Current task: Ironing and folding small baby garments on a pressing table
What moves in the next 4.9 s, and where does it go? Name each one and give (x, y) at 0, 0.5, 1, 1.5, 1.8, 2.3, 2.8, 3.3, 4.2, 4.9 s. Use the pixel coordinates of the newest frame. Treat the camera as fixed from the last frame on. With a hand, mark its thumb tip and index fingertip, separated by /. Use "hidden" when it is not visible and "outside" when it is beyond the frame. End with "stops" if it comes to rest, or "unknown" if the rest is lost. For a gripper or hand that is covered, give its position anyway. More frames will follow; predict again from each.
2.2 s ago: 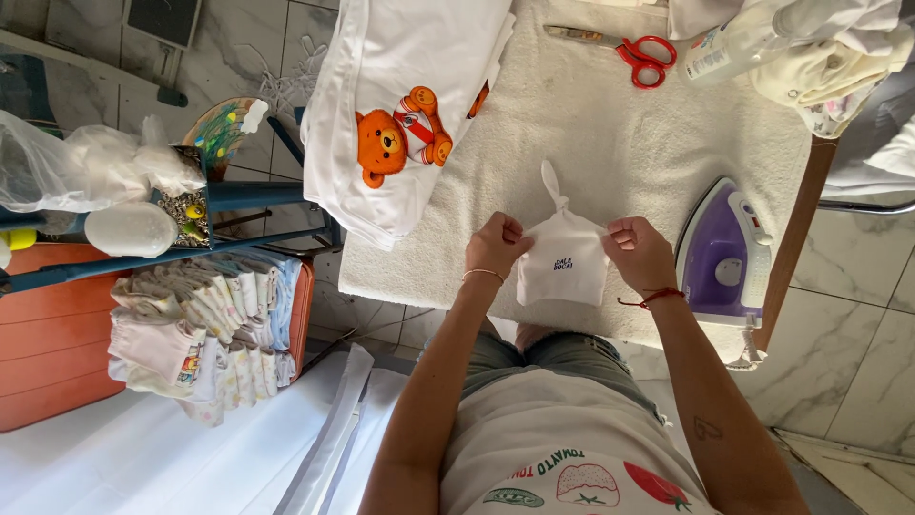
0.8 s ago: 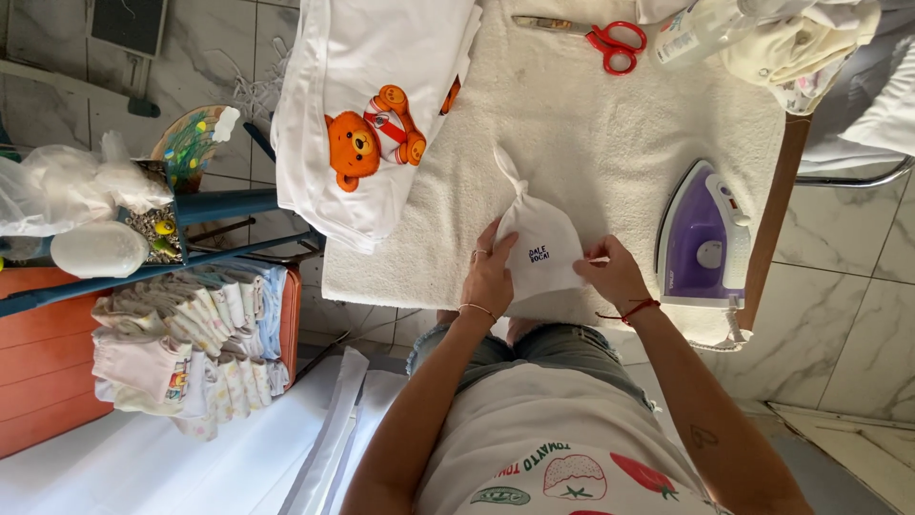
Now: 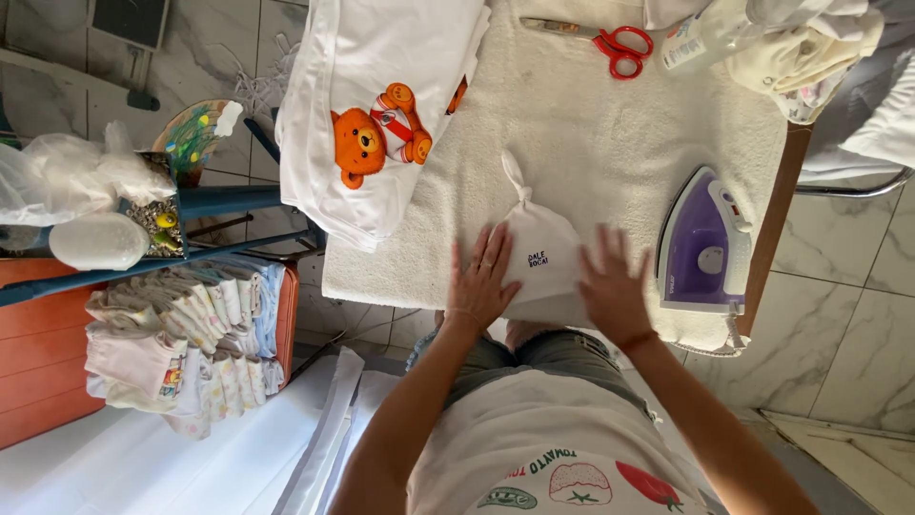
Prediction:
purple and white iron: (705, 245) (686, 248) (552, 257) (560, 281) (535, 286) (531, 287) (527, 273) (576, 294) (552, 257) (525, 262)
left hand: (523, 280)/(512, 235) (538, 295)/(533, 235) (497, 299)/(481, 297) (420, 253)/(414, 255) (425, 240)/(416, 244) stops
right hand: (578, 280)/(581, 246) (683, 235)/(696, 213) (541, 282)/(522, 247) (544, 307)/(520, 273) (513, 296)/(521, 254) (505, 282)/(526, 249) (497, 264)/(518, 230) (544, 313)/(542, 278) (535, 245)/(558, 221) (505, 252)/(526, 223)

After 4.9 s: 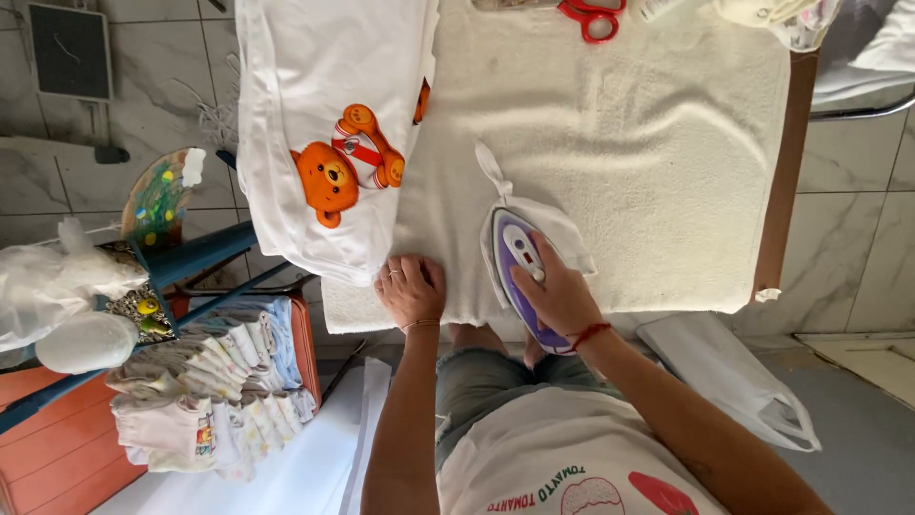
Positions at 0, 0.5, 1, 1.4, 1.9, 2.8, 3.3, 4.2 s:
purple and white iron: (532, 278) (531, 283) (532, 285) (553, 295) (703, 274) (702, 248) (701, 239) (701, 239)
white knotted baby hat with blue lettering: (543, 246) (543, 246) (543, 246) (543, 246) (538, 255) outside stops
white knotted baby hat with blue lettering: hidden hidden hidden hidden outside outside outside (566, 240)
left hand: (425, 263)/(418, 270) (426, 260)/(420, 267) (427, 259)/(420, 266) (425, 261)/(418, 270) (536, 234)/(513, 228) outside (556, 258)/(546, 243) (526, 237)/(494, 232)
right hand: (508, 272)/(526, 232) (509, 278)/(525, 239) (509, 283)/(522, 243) (534, 314)/(531, 268) (707, 271)/(726, 234) (730, 236)/(743, 202) outside (630, 255)/(624, 238)

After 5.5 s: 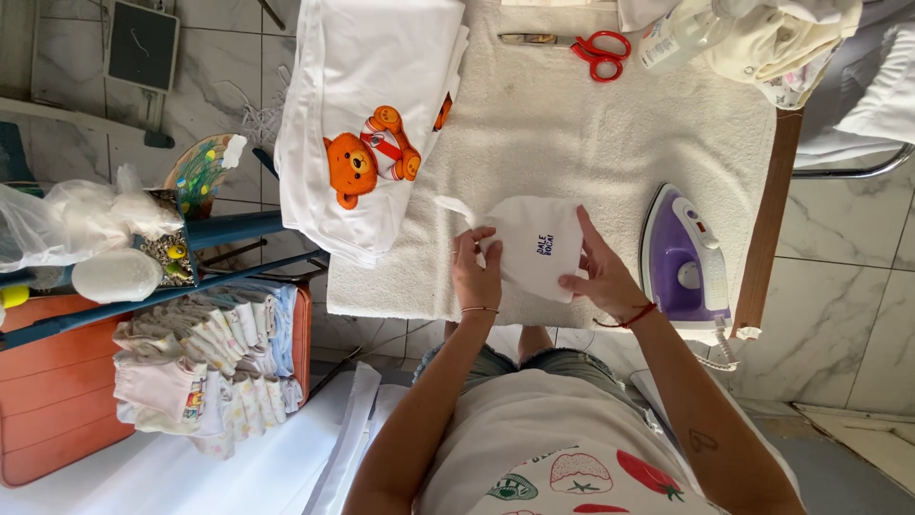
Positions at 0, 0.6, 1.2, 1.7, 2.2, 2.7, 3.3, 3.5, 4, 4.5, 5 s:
purple and white iron: (685, 260) (685, 260) (683, 257) (564, 252) (562, 271) (569, 295) (539, 277) (559, 299) (586, 263) (569, 252) (553, 291)
left hand: (498, 246)/(491, 235) (536, 258)/(535, 260) (567, 291)/(607, 271) (477, 237)/(458, 229) (465, 235)/(452, 234) (464, 239)/(454, 241) (467, 232)/(456, 240) stops
right hand: (558, 287)/(582, 210) (550, 287)/(589, 219) (675, 244)/(702, 233) (542, 263)/(550, 227) (532, 295)/(528, 254) (544, 311)/(543, 270) (514, 292)/(523, 254) (533, 314)/(539, 273) (559, 273)/(572, 238) (545, 258)/(553, 223) (531, 303)/(536, 262)

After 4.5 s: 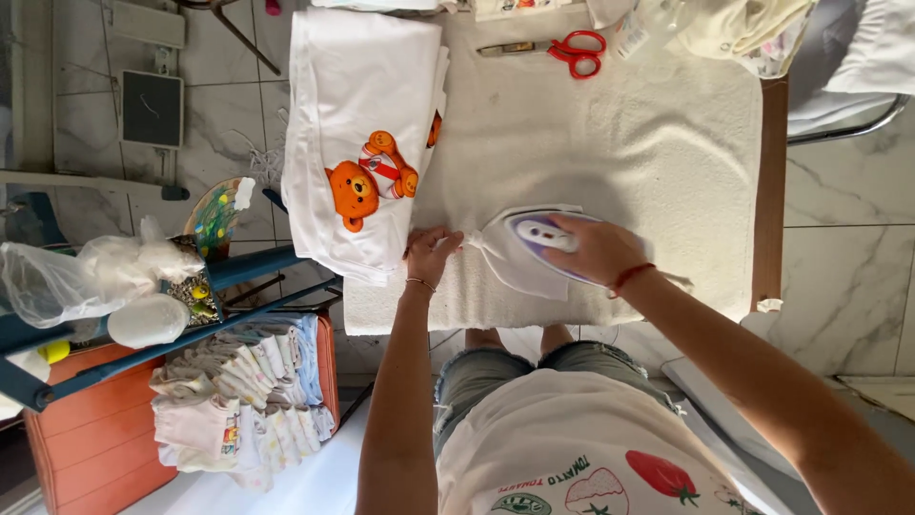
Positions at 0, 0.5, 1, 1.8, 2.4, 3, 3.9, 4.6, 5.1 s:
purple and white iron: (569, 245) (560, 283) (563, 283) (587, 260) (574, 245) (645, 262) (699, 248) (715, 210) (715, 210)
white knotted baby hat with blue lettering: (526, 253) (526, 253) (526, 253) (526, 253) (526, 253) (531, 245) outside outside outside
white knotted baby hat with red lettering: hidden hidden hidden hidden hidden hidden outside outside (763, 41)
left hand: (462, 235)/(458, 244) (464, 237)/(457, 246) (465, 235)/(456, 243) (463, 234)/(459, 245) (463, 234)/(460, 243) (502, 245)/(469, 243) outside (566, 247)/(570, 229) (577, 227)/(582, 223)
right hand: (542, 251)/(546, 217) (535, 298)/(535, 257) (535, 301)/(536, 264) (555, 289)/(550, 248) (542, 260)/(548, 223) (619, 259)/(633, 226) (689, 232)/(700, 209) outside (746, 82)/(784, 42)

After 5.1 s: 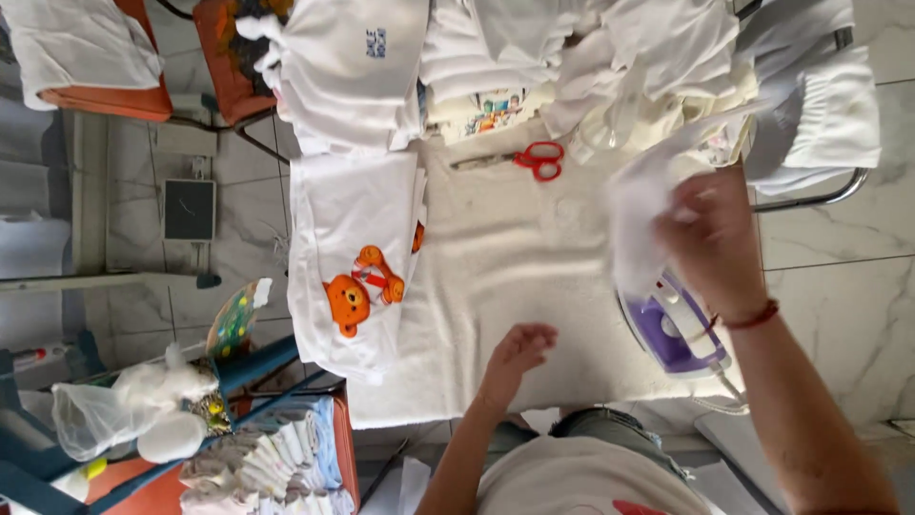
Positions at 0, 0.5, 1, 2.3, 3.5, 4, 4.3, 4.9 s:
purple and white iron: (672, 318) (647, 319) (587, 365) (536, 379) (531, 374) (558, 362) (543, 331) (548, 341)
white knotted baby hat with red lettering: (650, 215) (522, 355) (521, 360) (497, 347) stops
left hand: (542, 339)/(549, 333) (511, 367)/(501, 352) (504, 318)/(490, 325) (440, 338)/(436, 334) (440, 340)/(436, 335) (434, 337)/(434, 329) stops
right hand: (662, 224)/(681, 199) (647, 304)/(660, 283) (568, 377)/(568, 344) (514, 392)/(517, 353) (507, 388)/(504, 347) (529, 372)/(529, 338) (512, 351)/(508, 319) (536, 380)/(511, 359)

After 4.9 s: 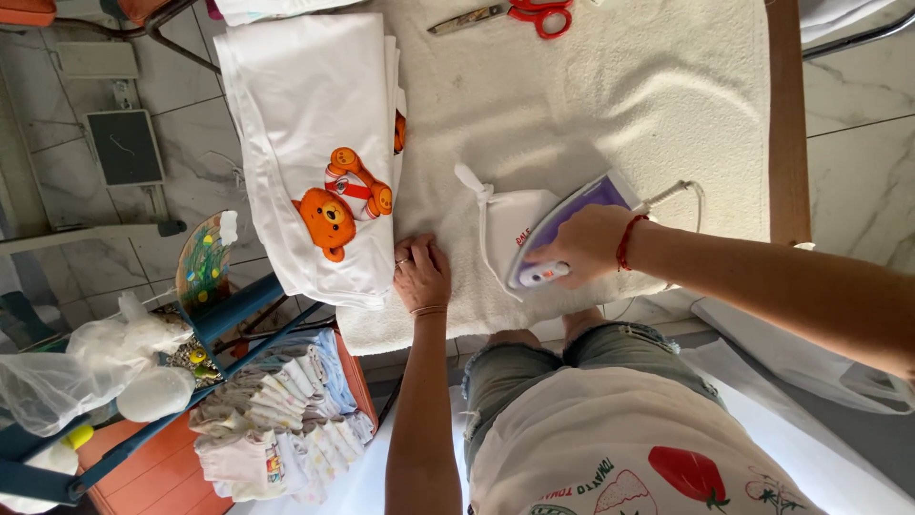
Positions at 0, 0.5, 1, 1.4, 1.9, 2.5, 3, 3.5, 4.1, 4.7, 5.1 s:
purple and white iron: (572, 233) (563, 225) (569, 239) (640, 239) (692, 225) (700, 198) (710, 184) (710, 184) (710, 184) (661, 209) (561, 246)
white knotted baby hat with red lettering: (520, 233) (520, 233) (520, 233) (520, 233) (535, 178) outside outside outside outside outside hidden
white knotted baby hat with red lettering: hidden hidden hidden hidden outside outside outside outside (555, 233) (545, 245) (544, 251)
left hand: (431, 247)/(429, 239) (432, 245)/(430, 237) (431, 245)/(430, 236) (468, 236)/(472, 225) (510, 161)/(484, 174) outside (541, 272)/(543, 256) (563, 267)/(574, 258) (462, 226)/(500, 213) (509, 238)/(487, 236) (497, 238)/(485, 235)
right hand: (560, 280)/(527, 261) (538, 260)/(519, 223) (554, 280)/(516, 256) (611, 235)/(626, 196) (679, 211)/(686, 177) (684, 183)/(701, 146) outside outside (596, 291)/(579, 282) (639, 216)/(654, 167) (537, 261)/(527, 224)

